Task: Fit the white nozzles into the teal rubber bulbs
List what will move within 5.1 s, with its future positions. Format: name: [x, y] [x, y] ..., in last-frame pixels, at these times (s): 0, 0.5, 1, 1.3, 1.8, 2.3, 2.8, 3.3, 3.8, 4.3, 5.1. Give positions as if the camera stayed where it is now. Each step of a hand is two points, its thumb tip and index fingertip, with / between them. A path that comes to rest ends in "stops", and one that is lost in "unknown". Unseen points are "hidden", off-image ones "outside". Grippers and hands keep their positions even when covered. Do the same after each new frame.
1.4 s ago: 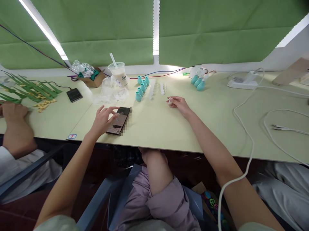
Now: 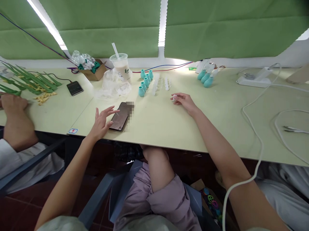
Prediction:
left hand: [113, 121]/[115, 107] [119, 126]/[122, 110] [115, 123]/[116, 109] [115, 124]/[117, 109] [115, 126]/[119, 113] [114, 125]/[113, 111] [113, 123]/[111, 113] [113, 127]/[112, 117] [114, 121]/[113, 109] [118, 123]/[119, 111] [119, 122]/[120, 110]

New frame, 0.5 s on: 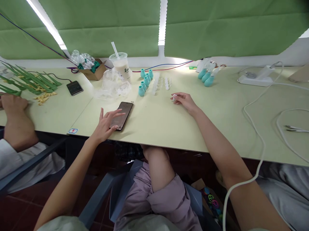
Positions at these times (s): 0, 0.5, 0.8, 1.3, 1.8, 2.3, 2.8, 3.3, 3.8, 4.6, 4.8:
left hand: [119, 126]/[122, 110] [115, 123]/[116, 109] [115, 124]/[117, 109] [115, 126]/[119, 113] [113, 125]/[113, 111] [113, 123]/[111, 113] [113, 127]/[112, 117] [113, 121]/[113, 109] [118, 123]/[119, 110] [119, 122]/[120, 110] [120, 116]/[116, 106]

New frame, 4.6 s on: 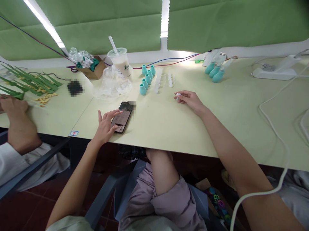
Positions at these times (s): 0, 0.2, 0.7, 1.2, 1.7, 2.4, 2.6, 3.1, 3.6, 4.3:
left hand: [119, 125]/[120, 112] [121, 118]/[116, 107] [137, 109]/[127, 97] [135, 109]/[126, 98] [117, 114]/[116, 105] [113, 118]/[115, 111] [112, 118]/[115, 111] [111, 117]/[114, 110] [108, 116]/[113, 110] [112, 118]/[101, 103]

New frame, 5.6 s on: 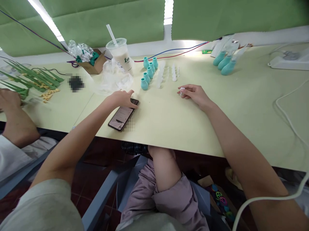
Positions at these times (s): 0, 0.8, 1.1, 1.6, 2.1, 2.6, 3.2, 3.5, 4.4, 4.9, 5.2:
black smartphone: [123, 115] [123, 115] [123, 115] [123, 115] [125, 112] [126, 110] [114, 104] stops
teal rubber bulb: [144, 84] [144, 84] [144, 84] [144, 84] [144, 84] [144, 84] [144, 84] [143, 83] [141, 77] [144, 76] [140, 85]
left hand: [139, 108]/[134, 93] [136, 101]/[129, 91] [121, 99]/[117, 92] [127, 122]/[114, 105] [133, 118]/[115, 101] [133, 111]/[118, 98] [135, 90]/[124, 78] [145, 84]/[140, 77] [145, 80]/[139, 76] [149, 81]/[143, 75] [145, 90]/[141, 84]

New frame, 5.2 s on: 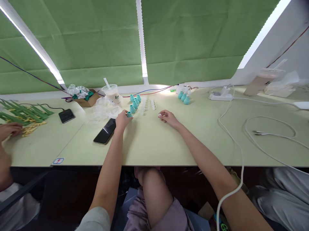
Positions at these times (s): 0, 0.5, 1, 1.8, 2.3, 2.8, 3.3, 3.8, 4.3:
white nozzle base: [160, 116] [169, 112] [171, 112] [175, 112] [175, 112] hidden hidden hidden hidden
translucent nozzle tip: hidden hidden hidden [143, 114] [146, 115] [157, 115] stops
small white nozzle insert: hidden hidden hidden hidden [150, 108] [159, 110] [159, 114] stops
left hand: [132, 118]/[129, 114] [136, 113]/[134, 106] [141, 116]/[141, 110] [145, 117]/[144, 115] [147, 117]/[147, 115] [158, 114]/[160, 115] [160, 116]/[160, 118] [159, 114]/[160, 117] [158, 113]/[161, 116]
right hand: [159, 116]/[160, 115] [169, 113]/[168, 111] [168, 112]/[166, 109] [149, 108]/[148, 110] [150, 107]/[150, 109] [160, 108]/[159, 110] [159, 112]/[159, 114] stops

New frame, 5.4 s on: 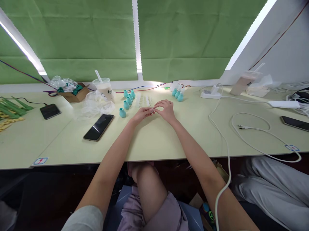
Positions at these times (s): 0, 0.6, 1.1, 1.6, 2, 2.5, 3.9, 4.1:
left hand: [154, 109]/[156, 111] [154, 109]/[155, 113] [154, 109]/[150, 110] stops
right hand: [153, 107]/[153, 109] [152, 109]/[151, 107] [154, 109]/[152, 107] [154, 108]/[153, 107] [154, 108]/[153, 106] [154, 108]/[153, 106] [158, 106]/[159, 103] [155, 108]/[155, 107]

